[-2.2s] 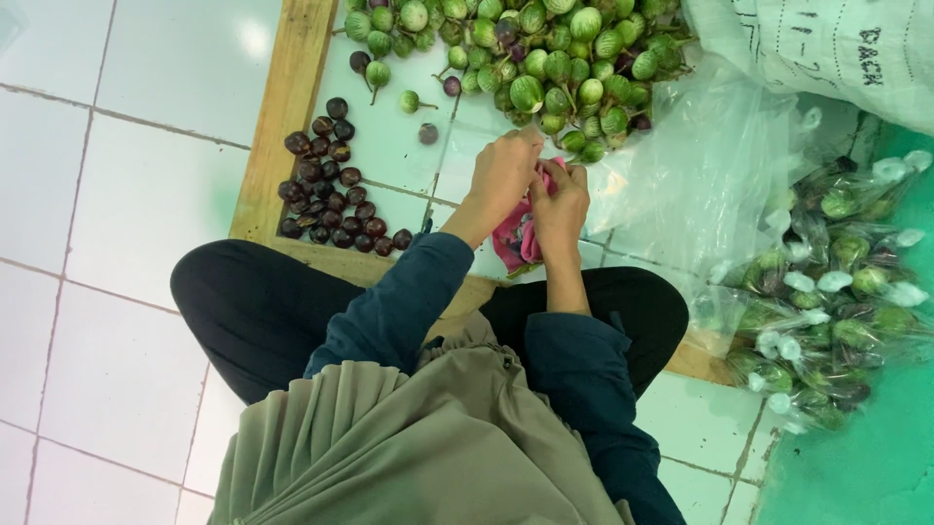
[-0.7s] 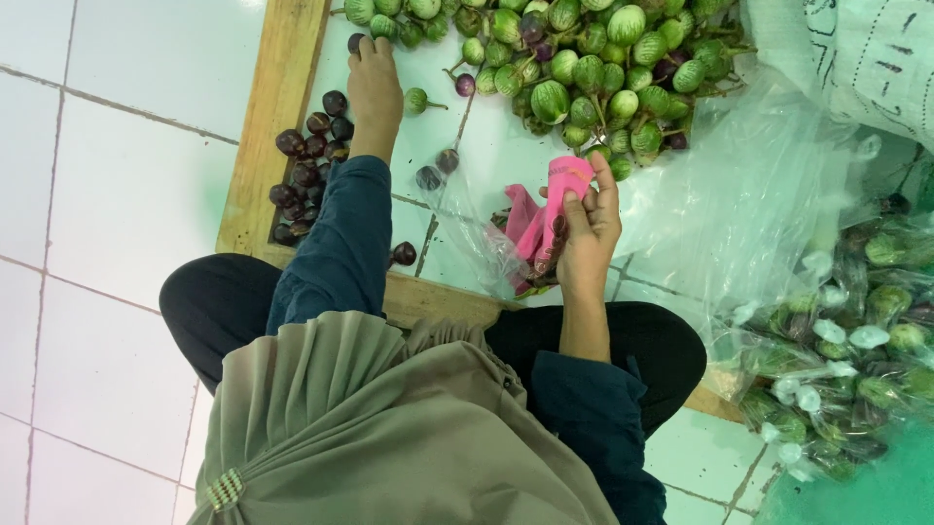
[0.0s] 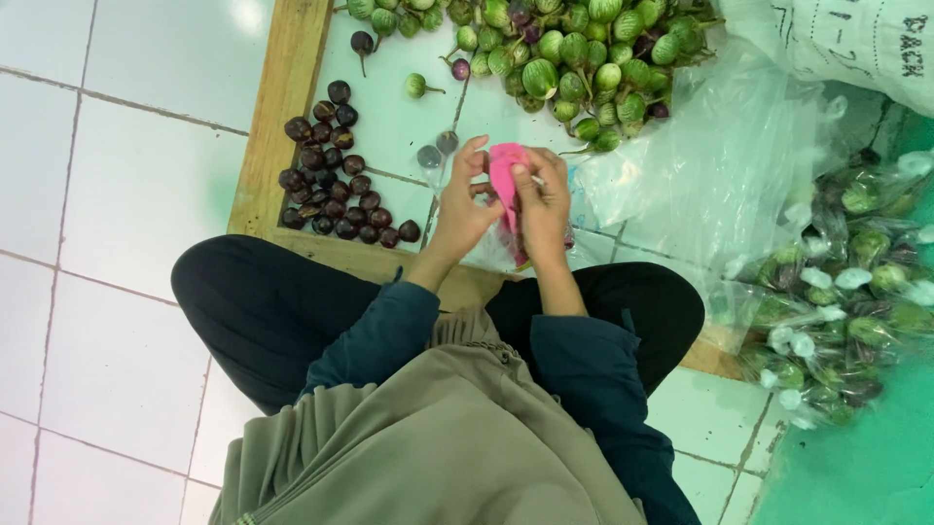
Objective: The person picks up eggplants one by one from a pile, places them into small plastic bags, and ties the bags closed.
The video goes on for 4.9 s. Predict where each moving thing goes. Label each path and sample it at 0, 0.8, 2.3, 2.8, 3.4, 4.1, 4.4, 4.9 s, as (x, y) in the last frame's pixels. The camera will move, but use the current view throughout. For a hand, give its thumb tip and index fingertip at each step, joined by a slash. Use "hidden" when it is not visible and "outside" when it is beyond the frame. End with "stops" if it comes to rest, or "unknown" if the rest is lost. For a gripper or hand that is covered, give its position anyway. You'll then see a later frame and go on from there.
pink patterned cloth: (508, 190) (515, 226) (482, 262) (480, 279) (471, 295) (500, 318) (443, 290) (395, 254)
round green striped eggplant: (426, 90) (521, 188) hidden (491, 214) (463, 221) (424, 194) (405, 180) (377, 160)
left hand: (510, 194)/(480, 135) (528, 206)/(528, 146) (501, 193)/(501, 191) (504, 202)/(500, 180) (463, 216)/(468, 200) (488, 259)/(504, 241) (458, 207)/(464, 182) (375, 152)/(382, 127)
right hand: (518, 163)/(520, 144) (547, 159)/(522, 177) (492, 234)/(489, 199) (491, 248)/(484, 227) (483, 231)/(474, 213) (546, 209)/(539, 227) (444, 221)/(442, 202) (368, 164)/(345, 146)

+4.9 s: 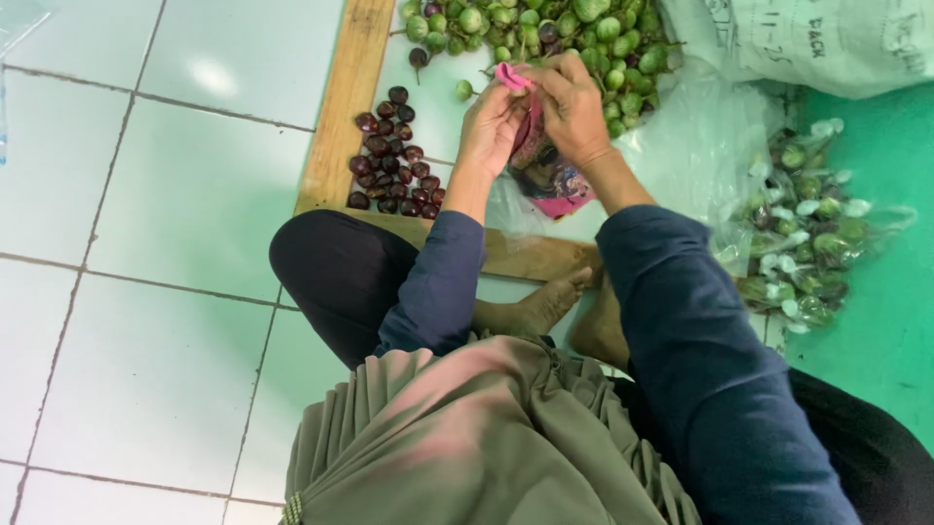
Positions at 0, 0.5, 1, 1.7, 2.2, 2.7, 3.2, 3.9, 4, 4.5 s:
pink patterned cloth: (543, 157) (554, 83) (574, 107) (559, 96) (565, 106) (564, 113) (566, 104) (566, 120) (564, 125) (589, 156)
small clear plastic bag with eggplants: (508, 204) (508, 204) (508, 204) (508, 204) (508, 204) (508, 204) (508, 204) (508, 204) (508, 204) (512, 163)
round green striped eggplant: (518, 92) (555, 40) (588, 79) (569, 113) (562, 119) (560, 139) (564, 144) (569, 150) (568, 153) (597, 163)
left hand: (517, 85)/(520, 69) (551, 36)/(553, 9) (602, 67)/(596, 49) (580, 100)/(575, 88) (575, 108)/(570, 87) (574, 128)/(567, 113) (568, 105)/(568, 115) (593, 140)/(574, 125) (589, 144)/(572, 126) (521, 205)/(528, 175)
right hand: (537, 78)/(519, 64) (577, 23)/(571, 36) (607, 76)/(600, 77) (593, 89)/(588, 98) (584, 103)/(582, 112) (592, 103)/(589, 113) (585, 106)/(581, 97) (598, 110)/(584, 123) (589, 119)/(583, 131) (617, 128)/(619, 136)

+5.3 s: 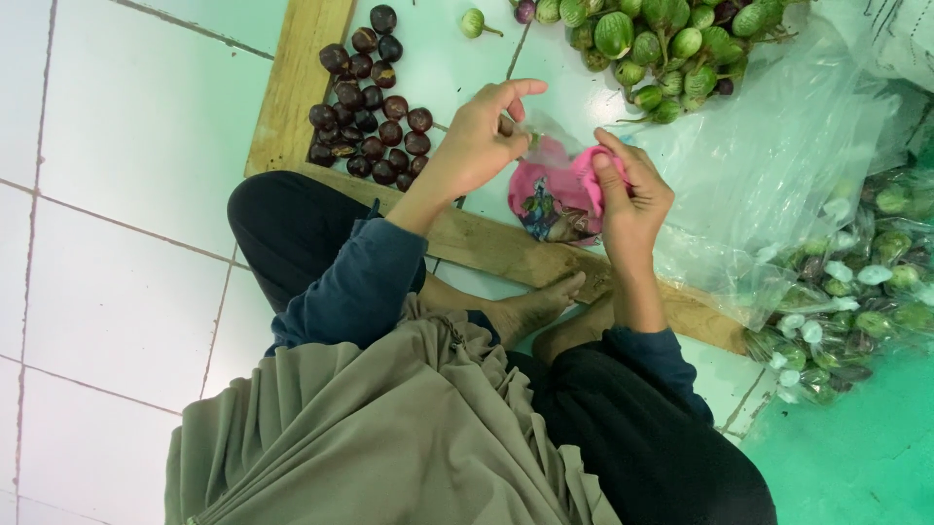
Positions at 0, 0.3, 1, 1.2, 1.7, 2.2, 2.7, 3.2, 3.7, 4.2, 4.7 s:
pink patterned cloth: (562, 197) (584, 193) (582, 180) (591, 182) (599, 145) (608, 139) (610, 143) (624, 158) (610, 159) (606, 163) (601, 155)
small clear plastic bag with eggplants: (533, 146) (551, 63) (549, 121) stops
round green striped eggplant: (525, 140) (520, 93) (535, 120) stops
small green eggplant with long stem: (473, 23) (479, 31) (491, 46) (494, 49) (538, 102) (593, 166) (587, 153) (594, 161) (594, 170) (594, 169) (582, 174)
left hand: (524, 136)/(545, 90) (528, 41)/outside (465, 62)/(467, 31) (507, 52)/(502, 38) (578, 154)/(590, 154) (599, 160)/(602, 159) (594, 164)/(602, 126) (605, 172)/(609, 134) (596, 176)/(597, 109) (602, 170)/(599, 103) (605, 184)/(595, 102)
right hand: (598, 158)/(604, 134) (674, 149)/(654, 129) (628, 182)/(648, 159) (663, 173)/(695, 148) (596, 160)/(602, 136) (629, 143)/(619, 130) (609, 152)/(617, 136) (641, 145)/(631, 129) (626, 151)/(613, 134) (626, 157)/(616, 138) (602, 169)/(595, 148)

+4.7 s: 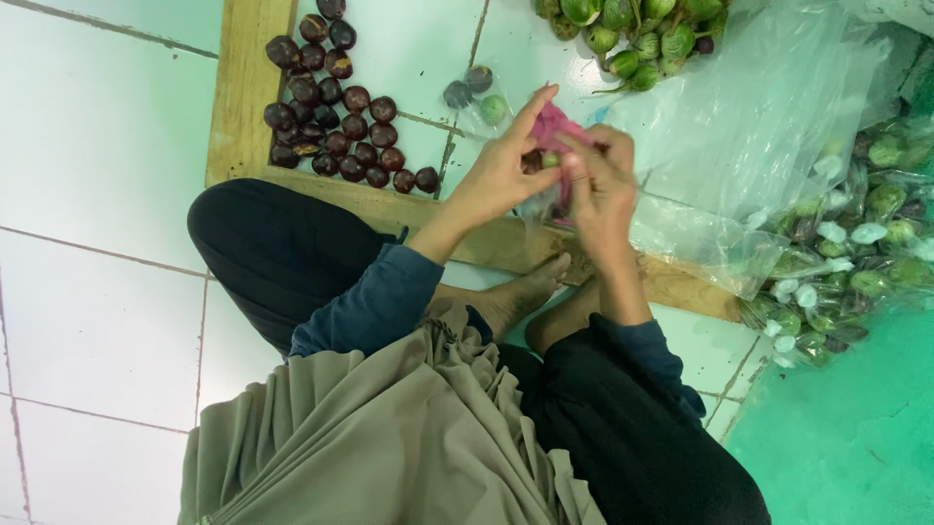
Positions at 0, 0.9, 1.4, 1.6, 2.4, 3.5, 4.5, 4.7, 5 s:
pink patterned cloth: (559, 149) (554, 144) (534, 154) stops
small clear plastic bag with eggplants: (490, 120) (490, 120) (490, 120) (490, 120) (512, 128) (497, 121) (489, 118) (500, 121) (491, 121)
small green eggplant with long stem: (550, 160) (559, 163) (552, 180) (565, 186) (563, 160) hidden hidden hidden hidden
left hand: (573, 171)/(555, 84) (556, 149)/(558, 121) (563, 190)/(547, 129) (577, 228)/(551, 149) (539, 175)/(551, 94) (488, 119)/(488, 28) (493, 90)/(490, 31) (506, 90)/(509, 42) (511, 162)/(482, 80)
right hand: (568, 157)/(561, 132) (588, 158)/(578, 136) (577, 155)/(572, 143) (591, 155)/(593, 140) (591, 155)/(588, 139) (516, 146)/(520, 107) (521, 133)/(522, 121) (510, 151)/(513, 141) (503, 142)/(506, 136)

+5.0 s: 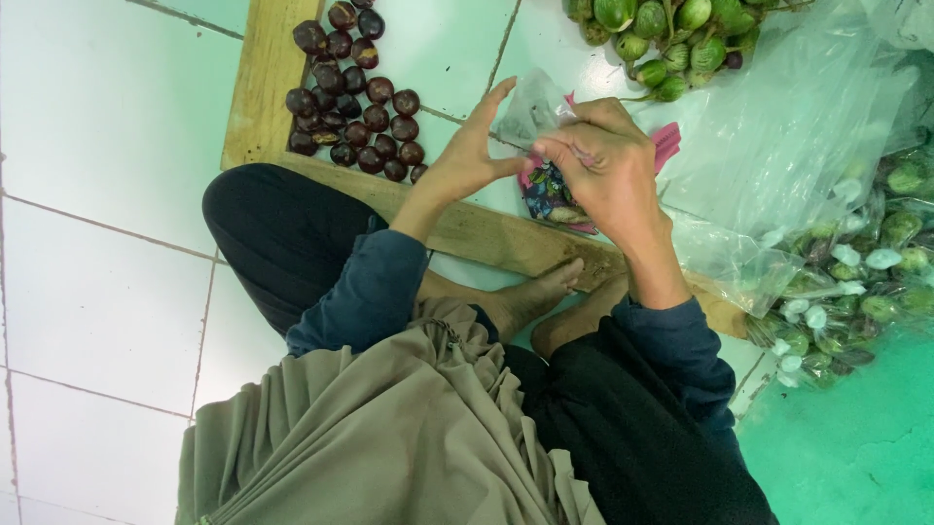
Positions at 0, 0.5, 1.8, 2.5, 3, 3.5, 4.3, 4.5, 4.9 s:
small clear plastic bag with eggplants: (537, 120) (587, 155) (568, 193) (581, 185) (593, 215) (567, 181) (570, 188) (569, 193) (566, 183)
small green eggplant with long stem: hidden hidden (486, 237) (490, 240) (494, 252) (498, 239) stops
left hand: (540, 163)/(515, 78) (608, 191)/(608, 196) (547, 209)/(549, 243) (553, 216)/(572, 248) (560, 235)/(567, 267) (548, 199)/(550, 231) (551, 197)/(563, 213) (554, 196)/(566, 216) (549, 197)/(553, 222)
right hand: (539, 142)/(541, 137) (575, 122)/(592, 114) (604, 201)/(608, 181) (671, 188)/(681, 179) (600, 186)/(597, 176) (595, 203)/(591, 145) (576, 158)/(577, 165) (645, 133)/(644, 149) (727, 124)/(704, 105)

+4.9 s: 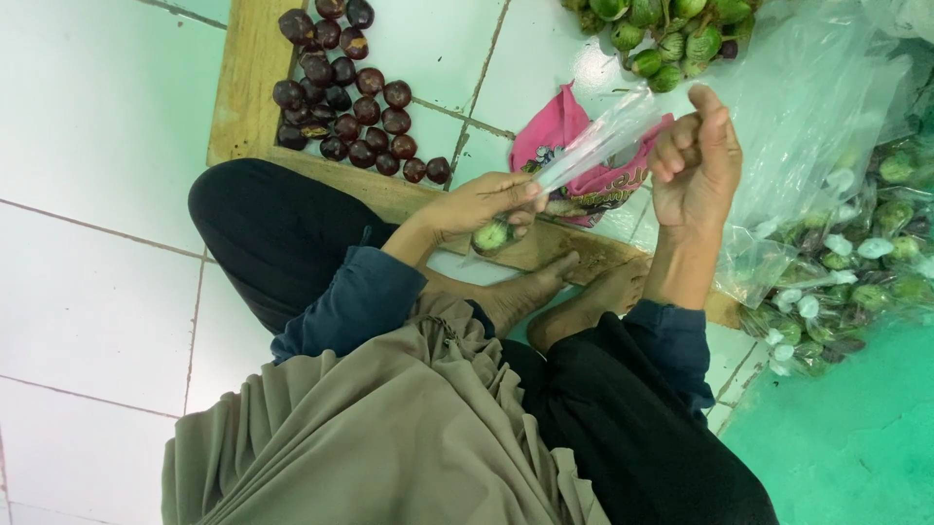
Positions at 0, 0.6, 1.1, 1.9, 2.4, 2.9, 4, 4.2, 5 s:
small clear plastic bag with eggplants: (555, 175) (549, 176) (562, 153) (544, 166) (557, 178) (578, 189) (508, 187) (512, 174) (522, 178)
left hand: (538, 189)/(542, 215) (533, 194)/(532, 218) (524, 179)/(521, 200) (527, 182)/(530, 207) (537, 187)/(531, 214) (516, 202)/(504, 216) (522, 160)/(531, 139) (513, 159)/(522, 146) (522, 171)/(514, 168)
right hand: (717, 112)/(694, 93) (764, 102)/(742, 113) (712, 99)/(725, 81) (551, 175)/(548, 147) (620, 127)/(615, 129) (511, 213)/(511, 178) (529, 157)/(514, 156) (523, 167)/(514, 159) (529, 170)/(521, 164)

